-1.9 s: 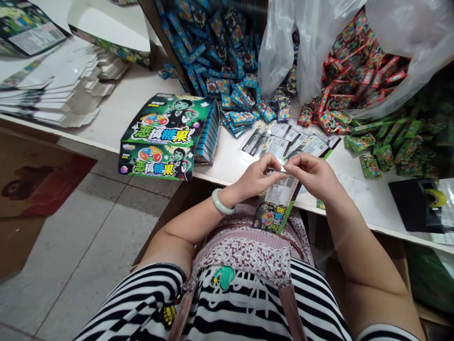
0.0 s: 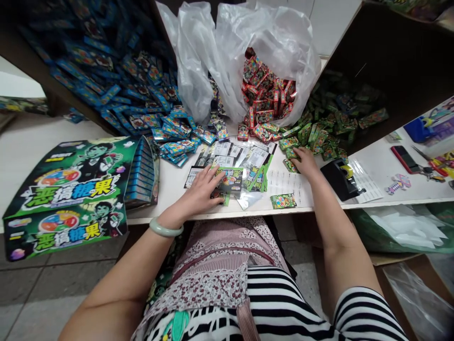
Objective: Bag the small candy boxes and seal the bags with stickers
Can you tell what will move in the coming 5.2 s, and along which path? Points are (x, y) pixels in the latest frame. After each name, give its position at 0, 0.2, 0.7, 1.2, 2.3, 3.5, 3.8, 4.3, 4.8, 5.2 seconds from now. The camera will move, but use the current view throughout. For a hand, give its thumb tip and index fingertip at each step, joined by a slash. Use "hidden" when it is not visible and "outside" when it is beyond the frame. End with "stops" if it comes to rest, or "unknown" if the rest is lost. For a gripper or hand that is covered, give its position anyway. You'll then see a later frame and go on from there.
small green candy box: (292, 152) (292, 154) (274, 155) (245, 175) (250, 175) (251, 172) (249, 176) (246, 181) (243, 184) (251, 179)
left hand: (223, 197)/(226, 173) (223, 198)/(227, 173) (221, 192)/(233, 169) (221, 193)/(222, 160) (219, 197)/(221, 168) (222, 195)/(216, 163) (221, 197)/(217, 165) (220, 197)/(218, 167) (222, 199)/(224, 171) (226, 204)/(230, 174)
right hand: (293, 159)/(294, 149) (292, 157)/(293, 149) (281, 156)/(277, 152) (252, 177)/(247, 174) (249, 175)/(259, 164) (275, 161)/(251, 167) (270, 164)/(250, 172) (264, 167)/(252, 173) (251, 194)/(250, 175) (253, 189)/(250, 174)

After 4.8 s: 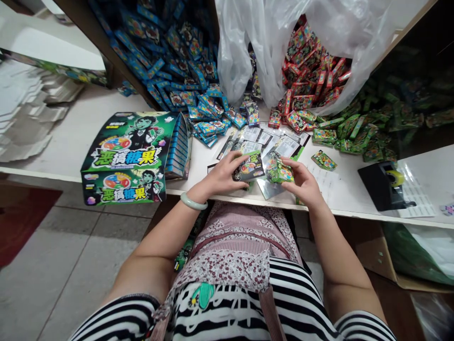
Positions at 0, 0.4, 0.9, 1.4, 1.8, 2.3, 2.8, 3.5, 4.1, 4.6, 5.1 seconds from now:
printed black and green candy bag: (245, 169) (249, 171) (251, 177) (252, 180) (252, 180) (255, 176) (255, 174) (254, 175) (250, 170) (251, 159) (251, 160)
small green candy box: (282, 171) (289, 169) (278, 179) (278, 183) (276, 185) (277, 178) (276, 174) hidden hidden hidden hidden
left hand: (246, 184)/(252, 156) (250, 190)/(259, 160) (249, 191)/(262, 166) (249, 193)/(263, 168) (248, 191)/(263, 168) (252, 189)/(264, 165) (250, 187)/(260, 163) (251, 188)/(261, 165) (249, 187)/(257, 158) (254, 174)/(256, 146) (253, 175)/(256, 148)
right hand: (280, 184)/(280, 164) (280, 179)/(279, 163) (275, 194)/(270, 170) (274, 197)/(269, 169) (274, 198)/(267, 172) (270, 195)/(272, 162) (277, 177)/(279, 168) (275, 178)/(278, 170) (314, 159)/(312, 156) (300, 139)/(300, 137) (293, 126)/(300, 123)

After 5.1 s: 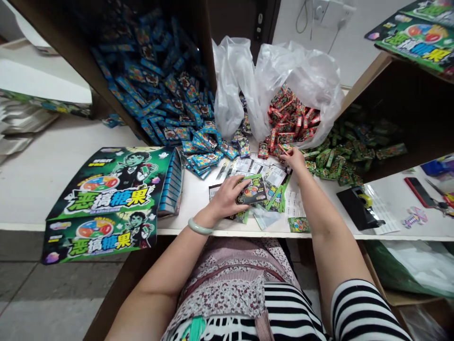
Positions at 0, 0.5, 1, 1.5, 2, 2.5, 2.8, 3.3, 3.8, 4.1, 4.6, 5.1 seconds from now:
printed black and green candy bag: (247, 191) (247, 188) (254, 198) (247, 192) (240, 189) (240, 188) (239, 185) (240, 186) (242, 190) (240, 194) (248, 207) (248, 202)
small red candy box: (282, 152) (283, 175) (279, 199) (270, 189) hidden hidden hidden hidden hidden hidden hidden hidden
small purple candy box: (244, 148) (244, 148) (244, 148) (244, 148) (243, 148) (254, 150) (268, 172) (272, 192) (276, 192) (283, 190) (276, 208) (277, 200)
left hand: (249, 205)/(252, 180) (248, 203)/(250, 178) (252, 214)/(260, 189) (249, 208)/(253, 183) (245, 204)/(245, 179) (244, 204)/(245, 178) (244, 200)/(242, 175) (243, 200)/(242, 175) (244, 206)/(247, 179) (244, 212)/(246, 182) (248, 228)/(256, 198) (249, 224)/(253, 191)
right hand: (280, 157)/(286, 154) (284, 181)/(286, 165) (279, 202)/(275, 180) (267, 195)/(261, 196) (244, 152)/(249, 146) (252, 151)/(254, 151) (270, 167)/(268, 163) (265, 182)/(266, 180) (273, 201)/(276, 183) (284, 201)/(283, 180) (280, 217)/(269, 200) (282, 210)/(277, 191)

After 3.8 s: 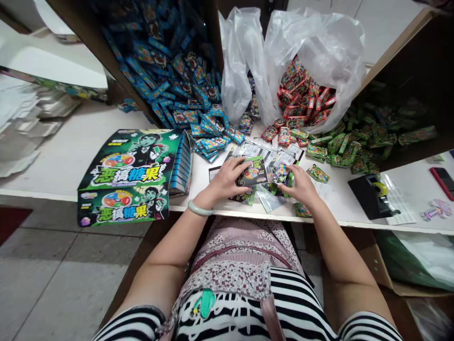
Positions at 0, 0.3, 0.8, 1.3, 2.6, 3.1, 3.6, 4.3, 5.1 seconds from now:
printed black and green candy bag: (248, 173) (246, 175) (253, 190) (253, 184) (256, 185) (246, 189) (242, 194) (245, 193) (244, 187)
small purple candy box: (282, 176) (288, 172) (280, 188) (282, 179) (279, 180) hidden hidden hidden hidden
small blue candy box: hidden hidden hidden hidden hidden hidden (210, 146) (258, 160) (277, 183)
left hand: (250, 189)/(253, 162) (249, 194)/(251, 164) (252, 209)/(262, 181) (253, 205)/(259, 173) (256, 204)/(259, 175) (248, 206)/(254, 180) (247, 209)/(252, 189) (246, 208)/(253, 189) (247, 204)/(250, 179)
right hand: (279, 185)/(283, 168) (290, 185)/(290, 164) (285, 199)/(274, 183) (287, 192)/(282, 174) (270, 193)/(269, 169) (279, 155)/(275, 152) (215, 156)/(205, 140) (256, 153)/(261, 159) (279, 183)/(277, 178)

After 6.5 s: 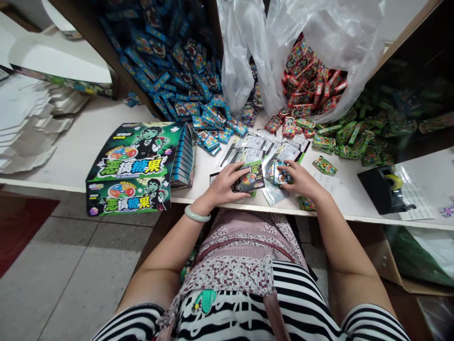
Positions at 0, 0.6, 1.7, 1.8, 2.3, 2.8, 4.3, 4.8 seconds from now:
printed black and green candy bag: (246, 178) (250, 182) (252, 187) (253, 188) (255, 178) (260, 167) (263, 212) (263, 214)
small blue candy box: (281, 173) (278, 184) (278, 187) (279, 187) (278, 173) hidden hidden hidden
left hand: (249, 196)/(252, 170) (250, 198)/(256, 174) (251, 204)/(259, 179) (251, 204)/(260, 181) (256, 197)/(259, 171) (265, 186)/(259, 160) (258, 185)/(255, 180) (255, 178)/(253, 184)
right hand: (282, 186)/(276, 170) (280, 198)/(271, 176) (280, 198)/(271, 179) (280, 198)/(271, 180) (264, 188)/(267, 162) (269, 181)/(272, 157) (278, 189)/(274, 181) (279, 185)/(278, 188)

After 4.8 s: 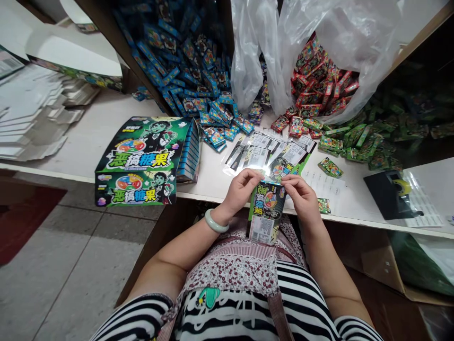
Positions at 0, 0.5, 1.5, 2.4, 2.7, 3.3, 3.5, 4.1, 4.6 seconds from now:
printed black and green candy bag: (267, 212) (268, 214) (267, 214) (265, 211) (266, 210) (262, 208) stops
left hand: (261, 176)/(258, 183) (269, 185)/(266, 184) (265, 183)/(259, 188) (267, 187)/(267, 181) (264, 185)/(260, 182) (261, 182)/(257, 179) (260, 182)/(256, 179) (256, 180)/(252, 177) (261, 180)/(255, 177)
right hand: (285, 184)/(283, 187) (283, 191)/(285, 191) (281, 184)/(282, 190) (281, 188)/(280, 188) (293, 184)/(291, 178) (290, 183)/(289, 186) (297, 182)/(294, 184) (328, 180)/(324, 179) (335, 186)/(331, 185)

